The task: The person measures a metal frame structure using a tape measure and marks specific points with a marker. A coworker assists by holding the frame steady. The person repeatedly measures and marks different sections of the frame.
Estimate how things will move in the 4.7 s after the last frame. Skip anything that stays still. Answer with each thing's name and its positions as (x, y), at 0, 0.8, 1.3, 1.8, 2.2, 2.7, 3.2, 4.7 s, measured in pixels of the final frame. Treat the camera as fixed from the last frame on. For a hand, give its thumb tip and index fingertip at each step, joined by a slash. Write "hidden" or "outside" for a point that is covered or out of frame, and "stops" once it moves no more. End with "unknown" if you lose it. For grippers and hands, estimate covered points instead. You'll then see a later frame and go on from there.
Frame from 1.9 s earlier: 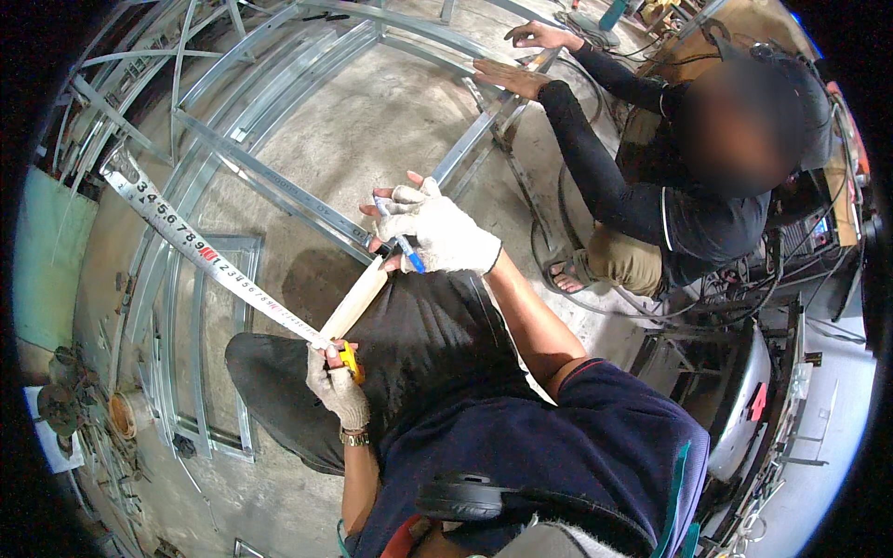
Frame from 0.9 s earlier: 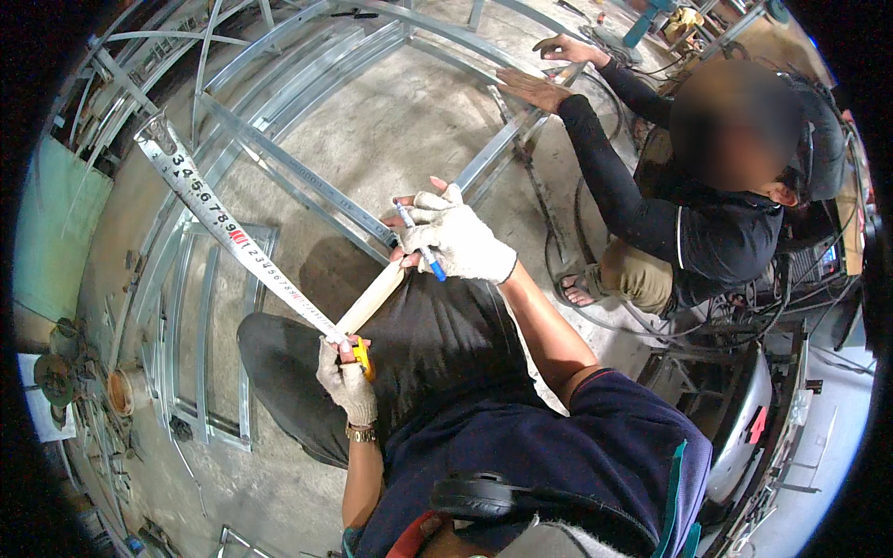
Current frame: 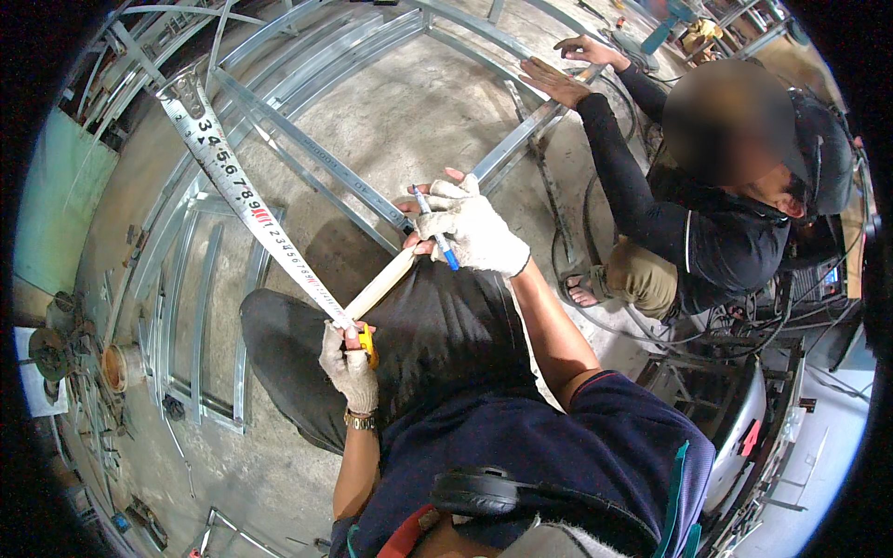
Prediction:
yellow tape measure: (363, 343) (364, 341) (364, 340) (365, 340) (363, 341) (363, 341) (364, 338) (345, 336)
blue-capped marker: (435, 230) (436, 229) (436, 229) (436, 230) (435, 230) (436, 230) (435, 230) (406, 232)
left hand: (348, 327)/(358, 325) (349, 326)/(359, 324) (347, 325)/(359, 324) (344, 324)/(357, 321) (346, 324)/(358, 323) (344, 324)/(358, 323) (349, 324)/(359, 321) (327, 321)/(340, 318)
right hand: (418, 258)/(413, 245) (420, 258)/(415, 247) (419, 257)/(414, 247) (418, 257)/(418, 246) (422, 259)/(413, 249) (417, 258)/(418, 249) (416, 256)/(420, 243) (395, 250)/(391, 240)

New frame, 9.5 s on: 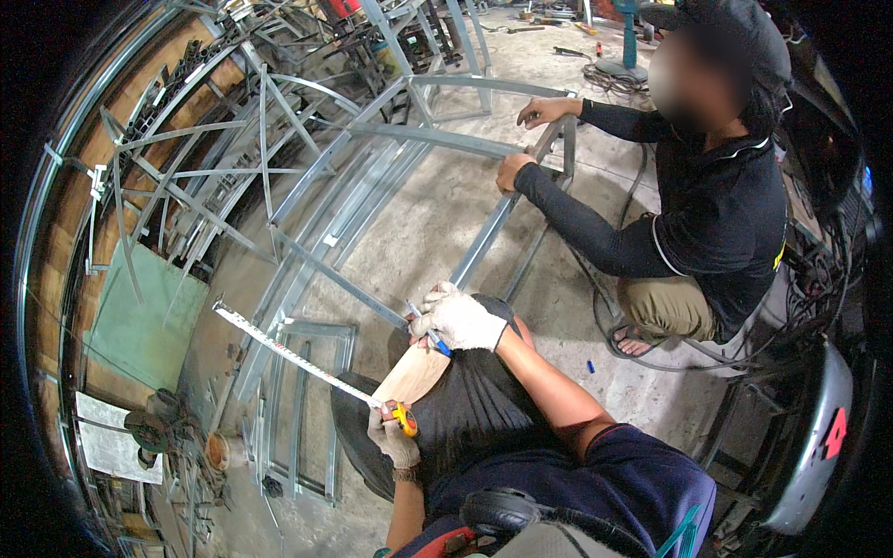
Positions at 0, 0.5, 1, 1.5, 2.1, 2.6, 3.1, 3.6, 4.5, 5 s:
yellow tape measure: (400, 417) (401, 417) (402, 417) (413, 418) (417, 417) (416, 418) (416, 420) (415, 429) stops
blue-capped marker: (430, 332) (430, 331) (431, 331) (447, 324) (450, 313) (442, 310) (447, 308) (450, 309) (443, 314) (439, 319)
left hand: (383, 406)/(395, 404) (383, 406)/(395, 405) (382, 406)/(395, 404) (396, 406)/(406, 402) (405, 406)/(409, 398) (403, 406)/(411, 399) (402, 407)/(419, 406) (399, 414)/(421, 415) (398, 417)/(417, 418) (396, 420)/(415, 423)
right hand: (424, 349)/(421, 338) (423, 350)/(422, 338) (424, 351)/(421, 338) (442, 344)/(435, 334) (445, 344)/(426, 323) (432, 334)/(422, 312) (439, 336)/(430, 304) (442, 337)/(425, 305) (430, 339)/(422, 310) (428, 343)/(415, 315)

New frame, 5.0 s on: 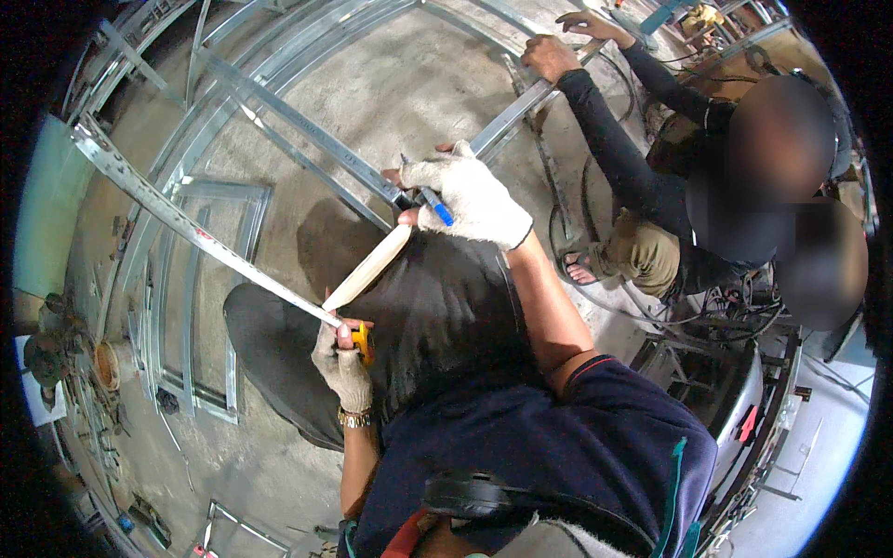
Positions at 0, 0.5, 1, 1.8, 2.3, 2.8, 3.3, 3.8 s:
yellow tape measure: (359, 340) (358, 339) (322, 332) (293, 271) (294, 268) stops
blue-capped marker: (428, 195) (431, 198) (438, 200) (457, 172) (463, 170) stops
left hand: (343, 327)/(358, 327) (346, 325)/(362, 326) (293, 321)/(310, 306) (262, 259)/(269, 248) (262, 253)/(269, 244) (262, 253)/(270, 243) stops
right hand: (406, 225)/(393, 184) (407, 225)/(398, 185) (410, 225)/(398, 184) (438, 199)/(422, 163) (438, 196)/(419, 158) (439, 197)/(417, 156) (440, 190)/(423, 147) (447, 187)/(422, 150)

